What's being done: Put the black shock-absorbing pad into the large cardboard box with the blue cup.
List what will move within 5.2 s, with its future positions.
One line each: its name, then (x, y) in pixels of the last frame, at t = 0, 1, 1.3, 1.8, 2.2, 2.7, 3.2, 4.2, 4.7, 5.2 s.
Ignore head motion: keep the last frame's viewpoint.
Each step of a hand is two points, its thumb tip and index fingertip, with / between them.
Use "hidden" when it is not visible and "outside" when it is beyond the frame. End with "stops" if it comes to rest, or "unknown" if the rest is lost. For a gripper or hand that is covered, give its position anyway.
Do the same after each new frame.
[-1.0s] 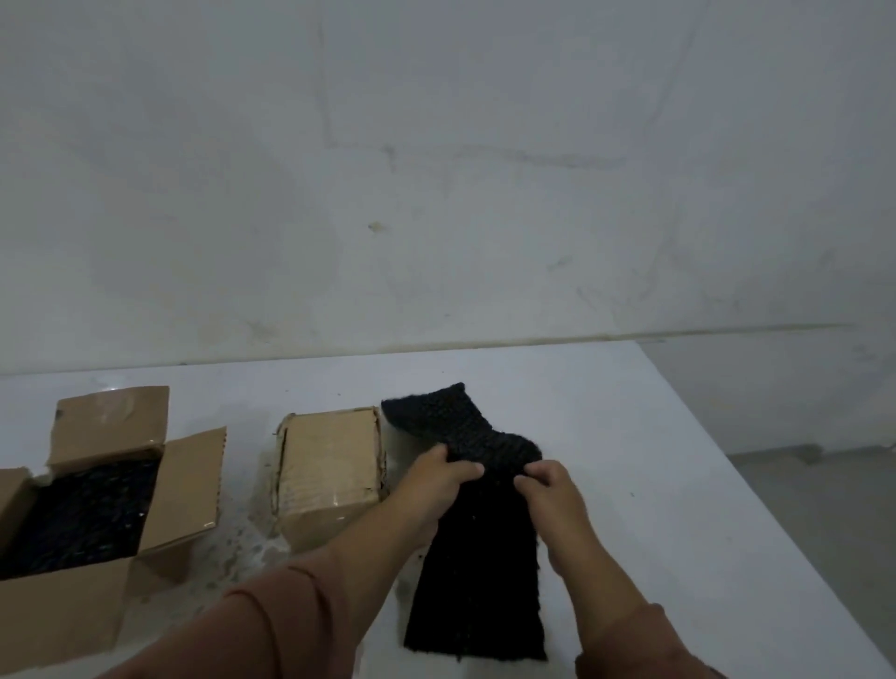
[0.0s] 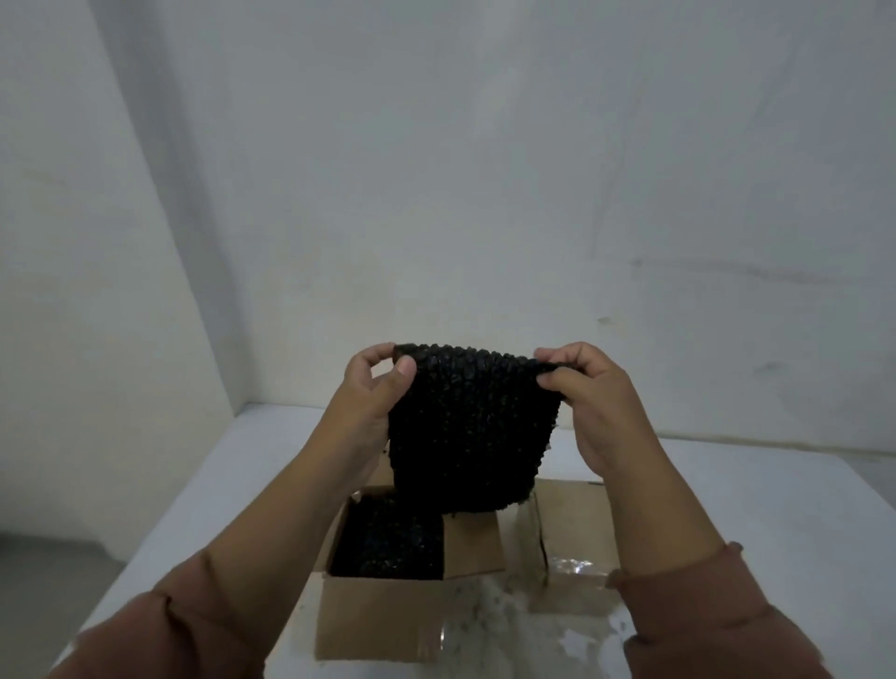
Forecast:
black bubble-wrap pad: (469, 427) (391, 508) (397, 523) (405, 526) (392, 534) (397, 534) (390, 537) (377, 533) (394, 537) (394, 537)
left hand: (414, 360)/(409, 349) (322, 441)/(350, 448) (334, 516)/(350, 487) (357, 537)/(365, 499) (356, 542)/(367, 512) (353, 539)/(365, 515) (375, 536)/(387, 499) (351, 537)/(379, 487) (295, 514)/(297, 486) (369, 512)/(368, 498)
right hand: (538, 378)/(549, 371) (459, 456)/(430, 464) (458, 495)/(428, 483) (441, 515)/(426, 470) (417, 539)/(409, 507) (433, 539)/(431, 505) (402, 543)/(393, 489) (381, 552)/(401, 507) (468, 526)/(483, 481) (411, 531)/(415, 463)

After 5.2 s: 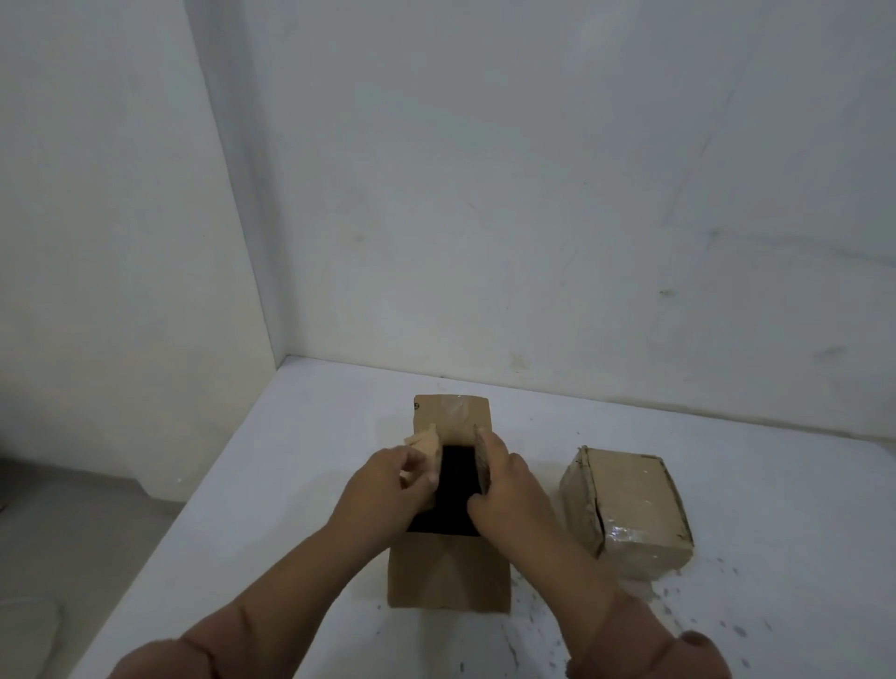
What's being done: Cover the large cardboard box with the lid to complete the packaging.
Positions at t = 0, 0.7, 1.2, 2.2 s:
large cardboard box with flaps: (451, 524) (451, 499) stops
left hand: (431, 470)/(428, 457) (409, 505)/(412, 490) (402, 495)/(416, 458) (399, 491)/(429, 464)
right hand: (472, 490)/(476, 425) (496, 517)/(486, 505) (470, 502)/(489, 450) (465, 476)/(462, 470)

